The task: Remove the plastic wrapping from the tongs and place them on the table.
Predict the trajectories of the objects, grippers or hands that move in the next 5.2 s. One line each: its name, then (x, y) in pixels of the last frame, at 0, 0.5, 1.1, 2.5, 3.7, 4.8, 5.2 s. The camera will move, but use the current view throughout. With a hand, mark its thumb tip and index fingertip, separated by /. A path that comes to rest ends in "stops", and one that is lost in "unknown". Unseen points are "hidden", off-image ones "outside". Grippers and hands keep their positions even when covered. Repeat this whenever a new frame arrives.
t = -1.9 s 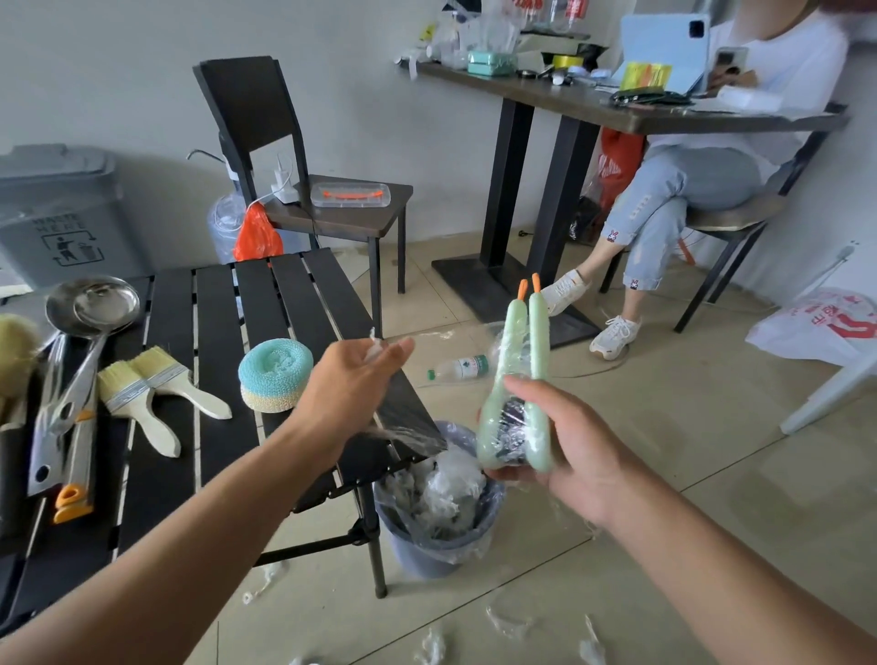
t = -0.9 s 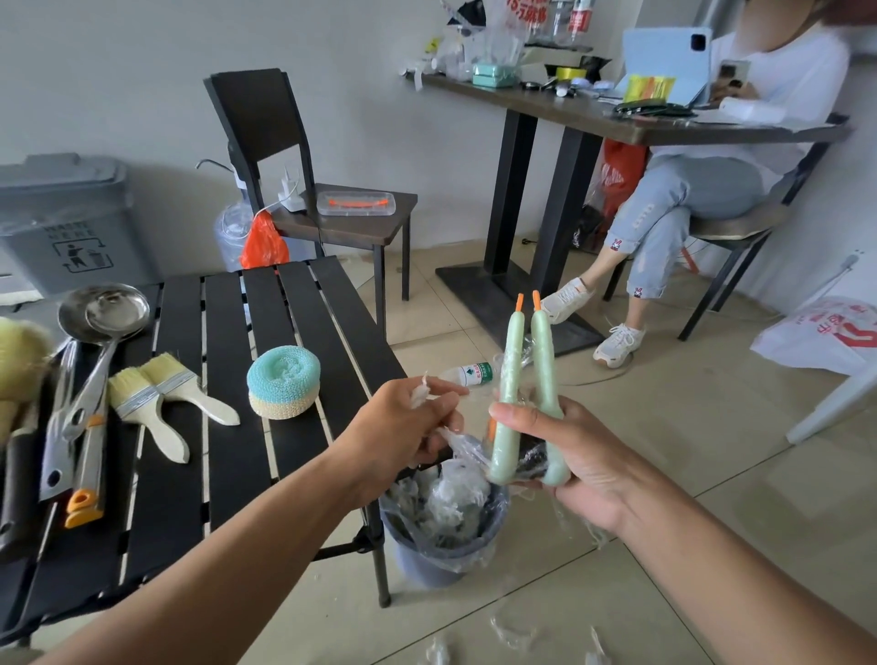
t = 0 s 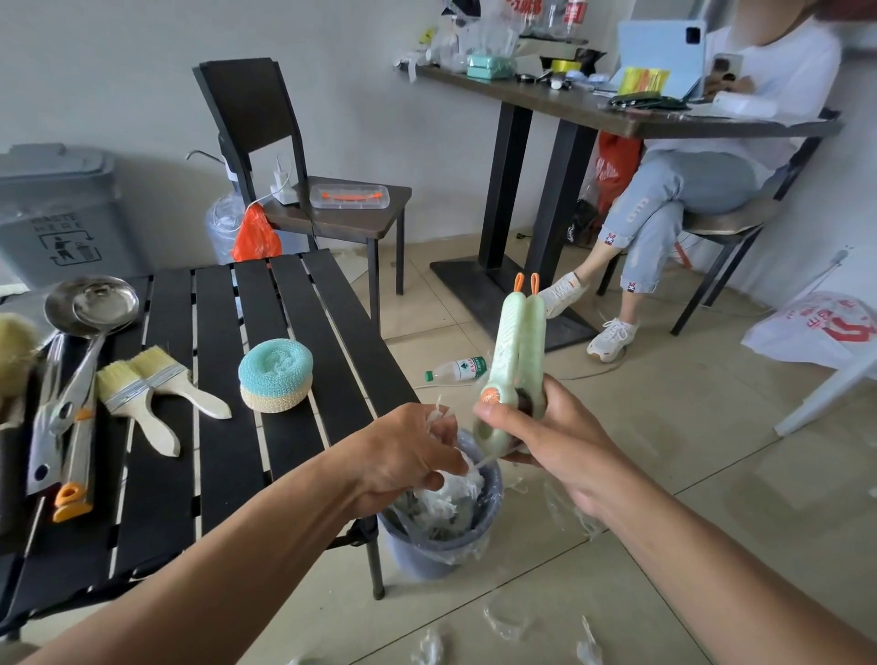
pale green tongs with orange tips: (515, 370) (540, 379) (525, 406) (469, 401) (518, 378) (528, 378) (490, 364)
clear plastic wrapping film: (449, 439) (432, 423) (409, 391) (422, 395) (417, 372) hidden hidden
left hand: (457, 474)/(460, 451) (440, 448)/(457, 453) (446, 384)/(420, 396) (469, 391)/(428, 405) (429, 365)/(449, 375) (432, 364)/(447, 345) (399, 368)/(413, 354)
right hand: (473, 406)/(491, 386) (526, 363)/(506, 378) (493, 421)/(473, 394) (447, 439)/(446, 418) (485, 422)/(495, 396) (511, 423)/(513, 394) (465, 415)/(474, 383)

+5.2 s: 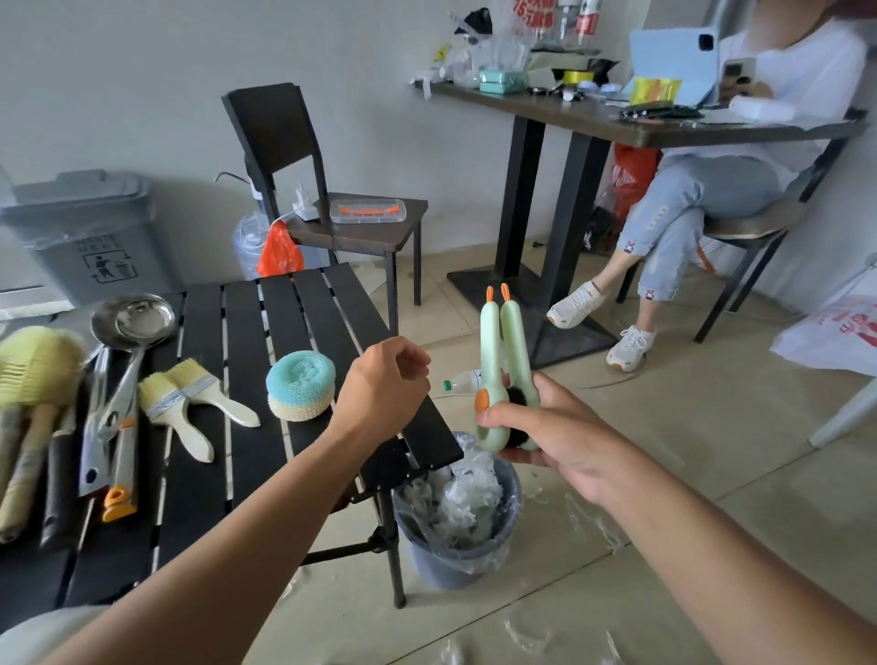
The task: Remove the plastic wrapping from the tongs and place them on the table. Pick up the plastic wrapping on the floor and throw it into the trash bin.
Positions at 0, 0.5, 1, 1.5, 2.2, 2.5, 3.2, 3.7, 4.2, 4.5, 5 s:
pale green tongs with orange tips: (504, 373) (340, 283) (291, 311) (276, 320) stops
curved clear plastic scrap: (529, 638) (529, 638) (529, 638) (529, 638) hidden hidden (523, 618) (508, 546) (424, 499) (441, 495) hidden
white plastic scrap with a tail: (611, 651) (611, 651) (611, 651) (611, 651) (611, 651) (611, 651) (594, 648) (565, 528) (480, 516) (512, 512) hidden
left hand: (415, 377)/(428, 363) (260, 380)/(244, 352) (215, 409)/(191, 330) (285, 354)/(249, 292) (580, 643)/(558, 590) outside/(525, 581) (533, 626)/(536, 622) (512, 547)/(515, 556) (433, 514)/(437, 500) (444, 516)/(452, 496) (563, 534)/(570, 502)
right hand: (479, 422)/(488, 391) (296, 344)/(322, 287) (253, 348)/(279, 333) (307, 353)/(333, 303) (640, 575)/(632, 536) (627, 652)/(608, 603) (602, 639)/(597, 634) (582, 537)/(562, 536) (486, 522)/(472, 510) (518, 517)/(505, 512) (625, 555)/(615, 534)

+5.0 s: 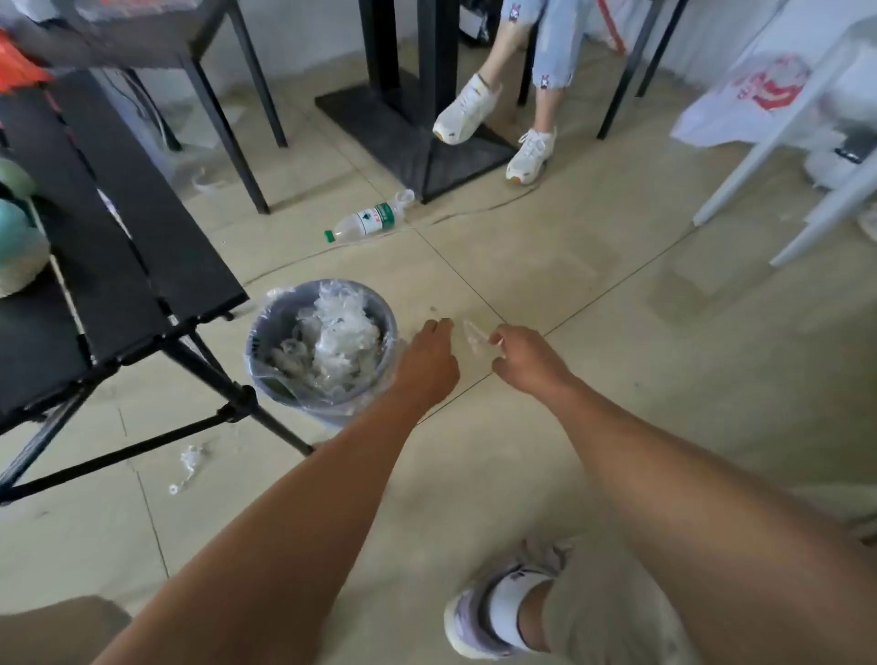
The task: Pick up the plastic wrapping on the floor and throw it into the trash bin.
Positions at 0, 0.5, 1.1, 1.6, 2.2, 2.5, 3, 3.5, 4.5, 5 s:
long clear plastic strip: (477, 339) (477, 339) (479, 333) (480, 319) (400, 261) (341, 325) (346, 348) (346, 357) hidden hidden
thin clear plastic shred: (425, 329) (425, 329) (436, 341) (446, 332) (337, 283) (292, 333) (314, 354) (328, 361) hidden hidden
left hand: (439, 359)/(447, 327) (445, 368)/(434, 332) (425, 355)/(428, 343) (438, 354)/(440, 331) (347, 302)/(345, 298) (297, 353)/(296, 353) (322, 381)/(310, 350) (329, 381)/(331, 377) (241, 535)/(260, 494) (262, 567)/(264, 509)
right hand: (500, 363)/(493, 346) (500, 359)/(496, 334) (484, 362)/(482, 358) (492, 346)/(488, 339) (415, 264)/(409, 270) (355, 323)/(347, 322) (356, 369)/(358, 355) (358, 376)/(361, 375) (360, 467)/(348, 453) (356, 495)/(344, 485)

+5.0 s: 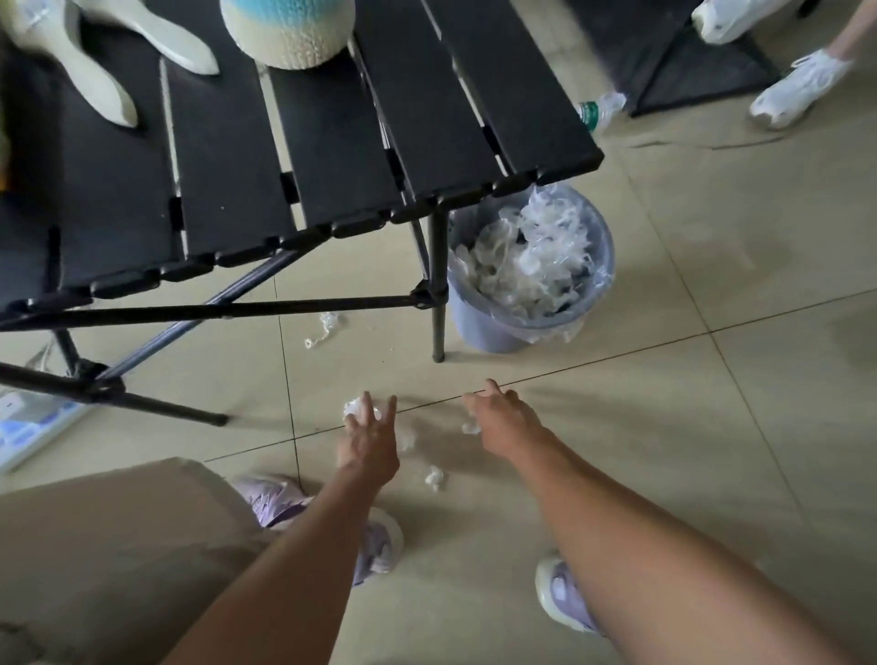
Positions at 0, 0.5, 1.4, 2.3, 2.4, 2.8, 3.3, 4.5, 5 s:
crumpled white plastic scrap: (471, 425) (465, 443) (553, 280) (567, 255) (561, 252) hidden hidden hidden hidden
large crumpled plastic scrap: (359, 410) (355, 411) (448, 421) (513, 232) (507, 233) hidden hidden hidden hidden
small white plastic wad: (434, 479) (434, 479) (434, 479) (434, 479) (434, 479) (434, 479) (434, 479) (445, 440) (469, 356)
left hand: (378, 450)/(389, 396) (385, 426)/(385, 416) (437, 398)/(451, 407) (535, 245)/(527, 250) (515, 258)/(500, 247) (504, 274)/(518, 274) (426, 422)/(445, 419) (444, 450)/(449, 450) (462, 358)/(470, 360)
right hand: (489, 421)/(476, 405) (480, 430)/(482, 424) (557, 292)/(543, 275) (562, 267)/(570, 252) (554, 263)/(571, 244) (577, 328)/(571, 341) (540, 443)/(518, 430) (514, 435)/(498, 430) (537, 369)/(525, 364)

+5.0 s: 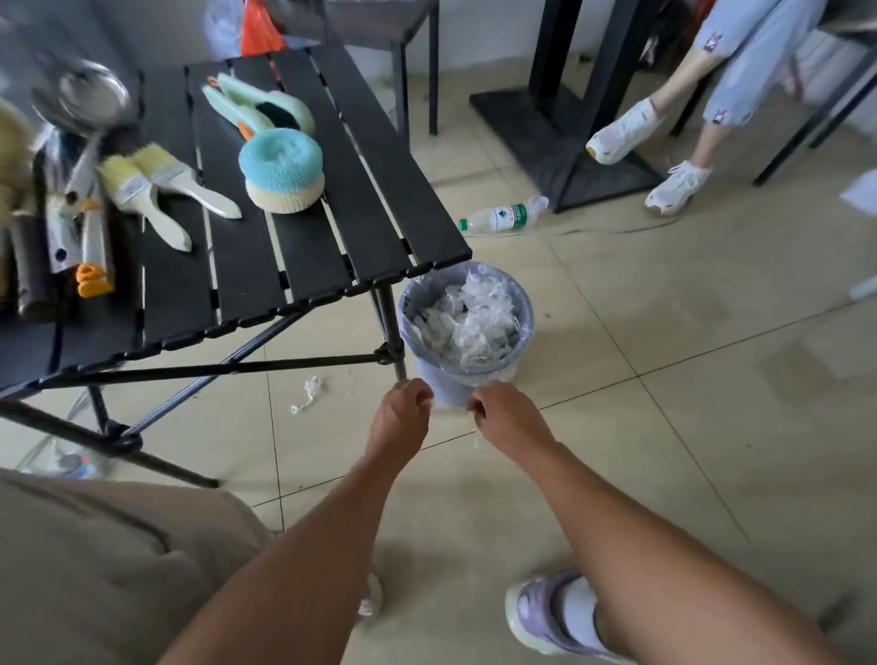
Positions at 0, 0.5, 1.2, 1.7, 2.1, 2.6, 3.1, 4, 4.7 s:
twisted white plastic strip: (307, 394) (307, 394) (307, 394) (307, 394) (307, 394) (306, 397) (361, 470) (437, 410) (463, 298)
small white plastic wad: (425, 399) (447, 337) hidden hidden hidden hidden hidden hidden hidden
left hand: (420, 402)/(426, 403) (437, 344)/(449, 339) (413, 381)/(432, 365) (319, 454)/(313, 427) (305, 429)/(302, 391) (307, 425)/(305, 411) (349, 495)/(355, 489) (420, 430)/(430, 422) (443, 311)/(459, 292)
right hand: (480, 406)/(472, 404) (497, 340)/(488, 333) (483, 356)/(470, 346) (364, 430)/(352, 408) (355, 417)/(341, 393) (363, 432)/(354, 414) (377, 438)/(371, 425) (448, 408)/(451, 422) (478, 311)/(477, 292)

